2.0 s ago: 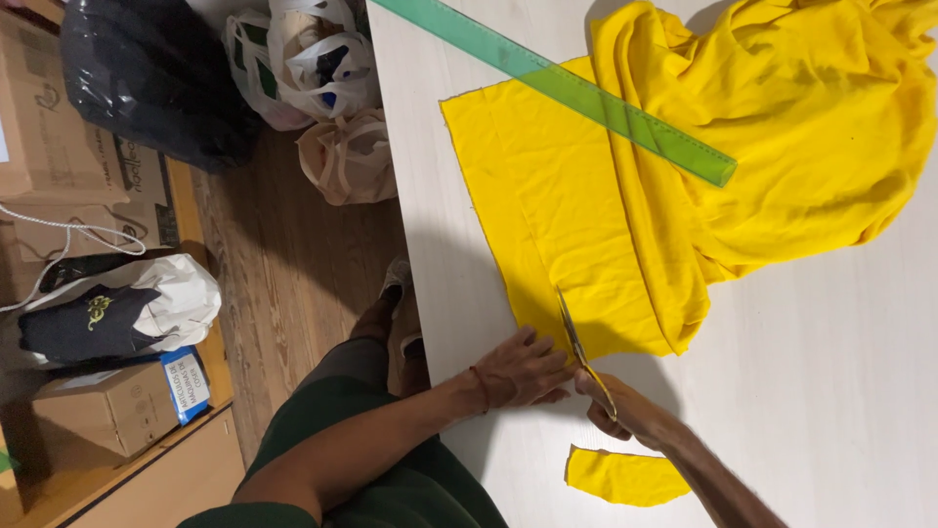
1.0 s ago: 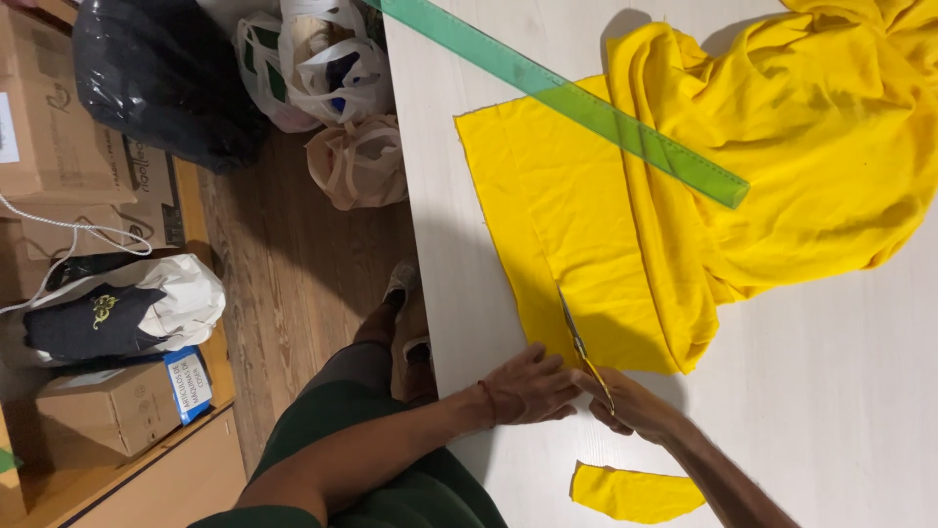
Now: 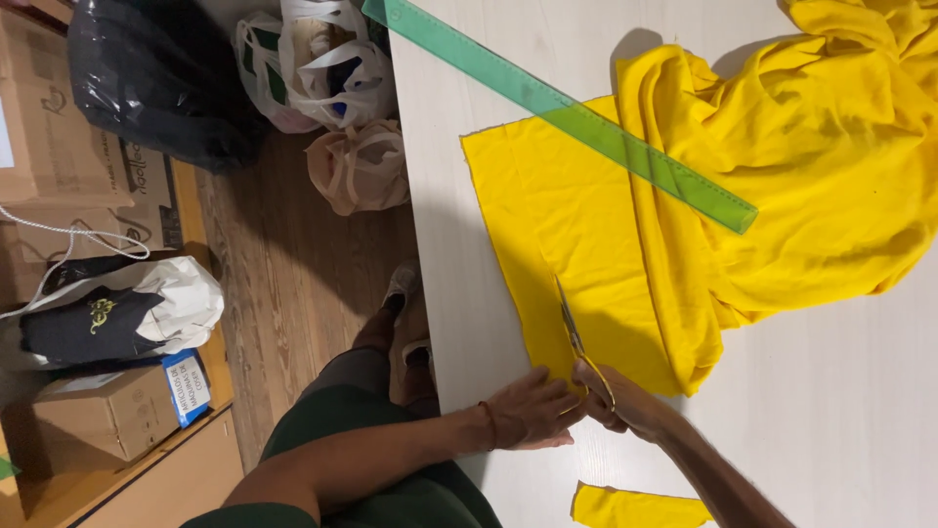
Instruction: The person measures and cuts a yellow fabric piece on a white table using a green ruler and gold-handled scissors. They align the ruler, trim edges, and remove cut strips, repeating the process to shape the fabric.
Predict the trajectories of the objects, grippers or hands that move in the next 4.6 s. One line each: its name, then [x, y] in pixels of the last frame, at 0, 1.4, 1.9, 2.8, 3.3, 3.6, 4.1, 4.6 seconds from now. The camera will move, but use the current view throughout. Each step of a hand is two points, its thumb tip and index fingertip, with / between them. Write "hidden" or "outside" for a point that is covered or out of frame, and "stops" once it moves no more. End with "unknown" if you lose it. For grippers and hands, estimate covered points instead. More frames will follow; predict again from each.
gold-handled scissors: [579, 348] [572, 333] [569, 320] [562, 297] [559, 279] [555, 272] [550, 256] [544, 252]
left hand: [573, 436]/[588, 401] [564, 444]/[595, 392] [562, 445]/[591, 392] stops
right hand: [574, 364]/[593, 394] [568, 354]/[558, 389] [561, 345]/[585, 370] [555, 315]/[574, 347] [549, 295]/[570, 324] [548, 289]/[561, 321] [548, 272]/[548, 303] [535, 266]/[549, 296]

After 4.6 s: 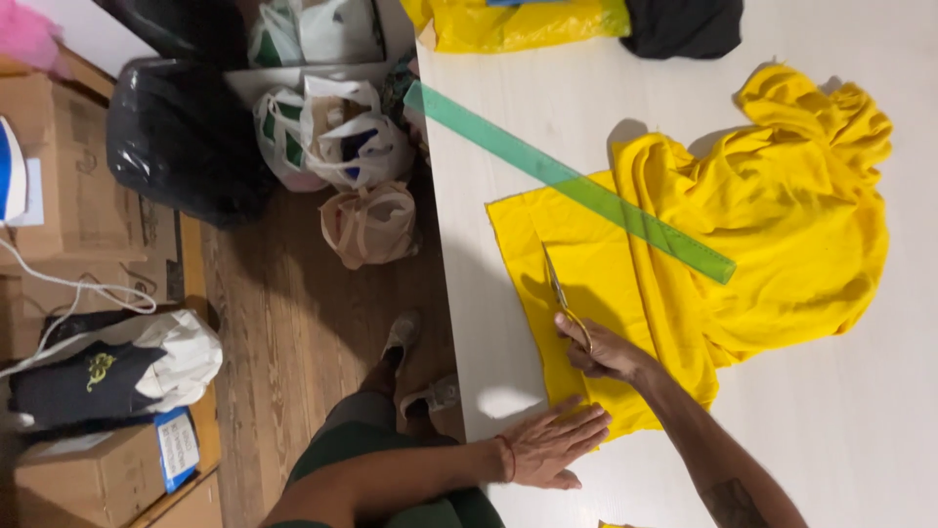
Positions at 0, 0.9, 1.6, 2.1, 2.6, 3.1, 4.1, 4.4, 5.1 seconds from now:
gold-handled scissors: [563, 304] [555, 282] [554, 271] [548, 257] [541, 248] [539, 236] [617, 285] [738, 416] [749, 480]
left hand: [580, 487]/[609, 430] [574, 430]/[582, 415] [539, 270]/[514, 213] [537, 266]/[515, 212] [535, 267]/[512, 212] [534, 267]/[512, 210] [519, 258]/[501, 213] [499, 211]/[490, 192] [487, 204]/[480, 186]
right hand: [557, 315]/[567, 342] [551, 290]/[546, 318] [547, 277]/[552, 309] [543, 261]/[543, 290] [528, 256]/[536, 281] [527, 240]/[516, 284] [606, 318]/[617, 306] [706, 435]/[712, 434] [701, 492]/[706, 501]

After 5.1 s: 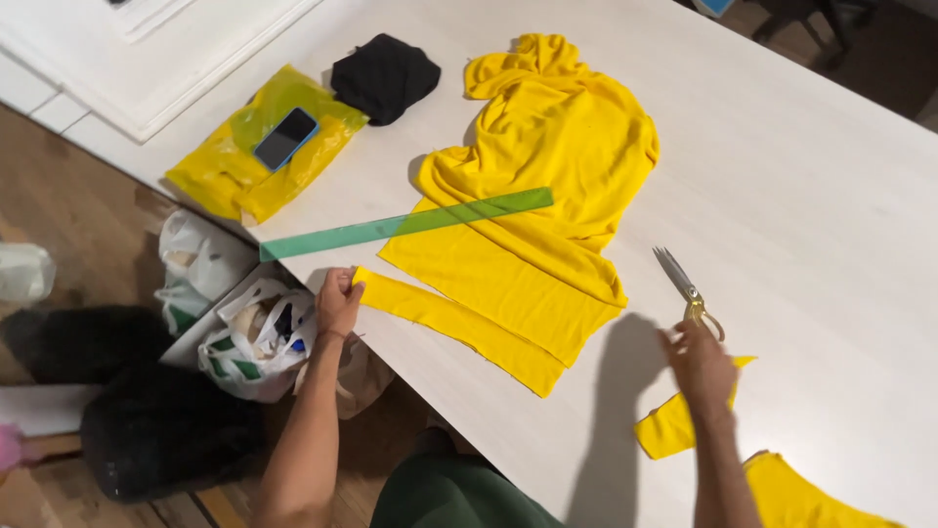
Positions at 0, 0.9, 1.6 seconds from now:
long yellow fabric strip: [463, 329] [518, 364] [655, 484]
left hand: [362, 279]/[351, 272] [472, 324]/[470, 319] [663, 475]/[659, 465]
right hand: [655, 333]/[671, 337] [562, 387]/[593, 383] [676, 490]/[701, 480]

